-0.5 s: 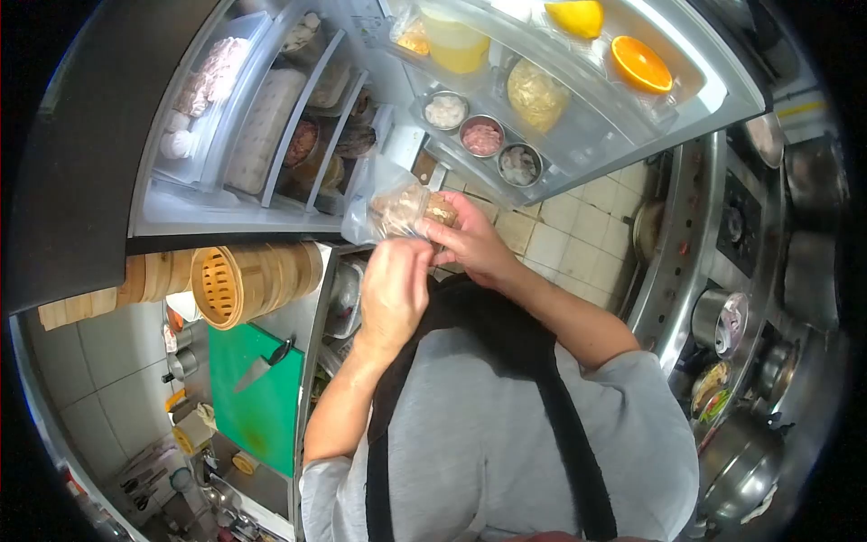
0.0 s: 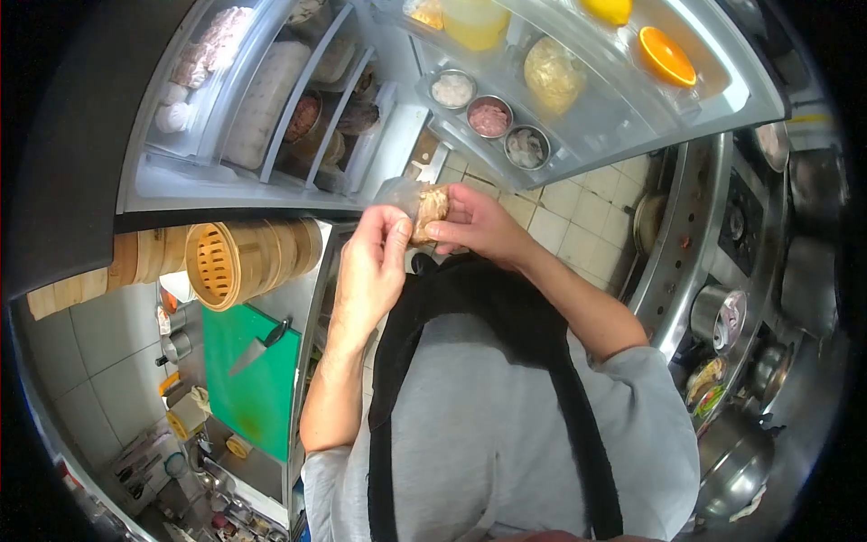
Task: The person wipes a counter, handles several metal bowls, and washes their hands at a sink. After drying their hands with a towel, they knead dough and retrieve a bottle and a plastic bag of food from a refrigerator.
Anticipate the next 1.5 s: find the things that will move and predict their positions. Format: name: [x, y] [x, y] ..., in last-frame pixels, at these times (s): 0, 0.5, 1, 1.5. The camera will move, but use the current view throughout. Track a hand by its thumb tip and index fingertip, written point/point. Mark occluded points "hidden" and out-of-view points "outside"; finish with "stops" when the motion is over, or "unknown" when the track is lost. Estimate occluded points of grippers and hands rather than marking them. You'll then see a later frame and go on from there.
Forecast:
clear plastic bag of brown food: [424, 210] [409, 232] [417, 225] [406, 222]
left hand: [404, 221]/[402, 224] [358, 222]/[368, 225] [396, 221]/[402, 230] [369, 224]/[373, 221]
right hand: [436, 227]/[426, 198] [451, 232]/[442, 184] [434, 225]/[417, 193] [438, 203]/[422, 178]

